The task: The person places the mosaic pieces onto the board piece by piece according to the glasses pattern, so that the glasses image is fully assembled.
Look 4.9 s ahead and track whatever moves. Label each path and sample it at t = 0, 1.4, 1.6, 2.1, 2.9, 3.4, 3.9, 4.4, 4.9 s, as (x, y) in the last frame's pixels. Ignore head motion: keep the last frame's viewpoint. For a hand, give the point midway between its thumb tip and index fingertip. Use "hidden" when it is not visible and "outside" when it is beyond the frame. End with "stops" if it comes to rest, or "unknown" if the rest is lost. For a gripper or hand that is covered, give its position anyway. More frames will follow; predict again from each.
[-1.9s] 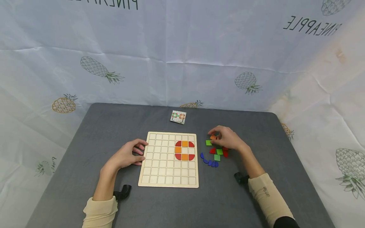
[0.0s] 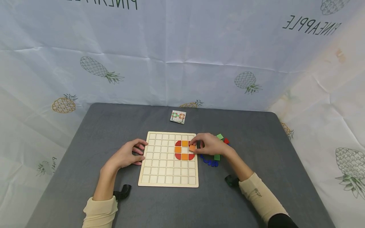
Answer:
blue semicircle tile: (202, 156) (202, 154) (202, 153) (202, 151) (197, 154) (193, 164) stops
right hand: (191, 150) (201, 156) (202, 154) (203, 154) (197, 156) (193, 165) (190, 165) (193, 162) (203, 160)

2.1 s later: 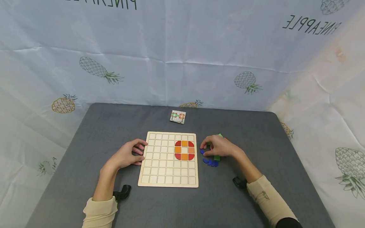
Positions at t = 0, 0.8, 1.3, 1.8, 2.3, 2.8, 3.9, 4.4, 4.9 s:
blue semicircle tile: (202, 151) (196, 154) (192, 164) stops
blue semicircle tile: (205, 161) (205, 161) hidden hidden hidden (205, 161) (205, 158) (204, 157) (198, 156)
right hand: (203, 154) (197, 156) (193, 165) (190, 166) (192, 163) (203, 160) (205, 161) (204, 161) (198, 159)

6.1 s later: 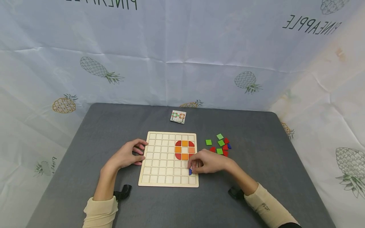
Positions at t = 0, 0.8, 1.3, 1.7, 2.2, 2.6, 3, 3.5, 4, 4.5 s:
blue semicircle tile: hidden (212, 160) (211, 159) (210, 158) (209, 158) (206, 158) (196, 164) (187, 179) stops
right hand: (191, 173) (208, 164) (210, 161) (210, 161) (209, 162) (206, 162) (196, 169) (186, 184) (185, 183) (188, 179)

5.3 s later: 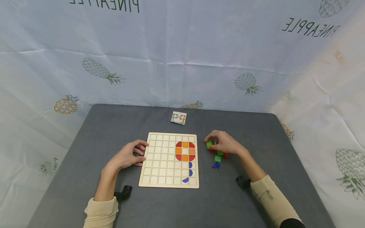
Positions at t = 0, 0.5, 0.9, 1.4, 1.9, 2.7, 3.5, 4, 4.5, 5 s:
green square tile: (209, 144) (209, 141) (208, 141) (199, 142) (184, 146) (172, 150) stops
right hand: (207, 147) (209, 144) (209, 144) (199, 145) (183, 149) (171, 152) (187, 143) (210, 141) (220, 146) (221, 143)

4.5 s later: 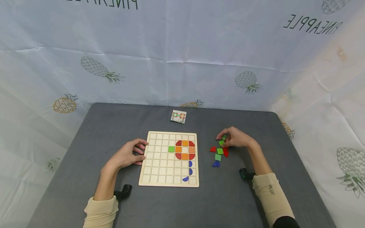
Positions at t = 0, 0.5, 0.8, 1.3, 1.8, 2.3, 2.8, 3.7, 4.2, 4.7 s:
green square tile: (222, 143) (221, 140) (219, 140) (206, 138) (183, 144) (169, 148) (165, 149) stops
right hand: (220, 144) (221, 142) (220, 142) (206, 141) (183, 147) (167, 150) (163, 152) (175, 148) (195, 142) (211, 149)

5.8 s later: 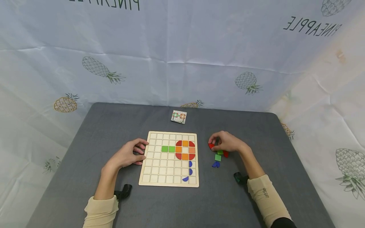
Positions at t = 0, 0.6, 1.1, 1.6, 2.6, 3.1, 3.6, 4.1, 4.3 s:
red quarter-circle tile: (212, 146) (203, 142) (182, 141) (168, 142) (165, 143) stops
right hand: (211, 148) (202, 145) (180, 144) (166, 144) (168, 144) (190, 139) (214, 136) (224, 137) (225, 137)

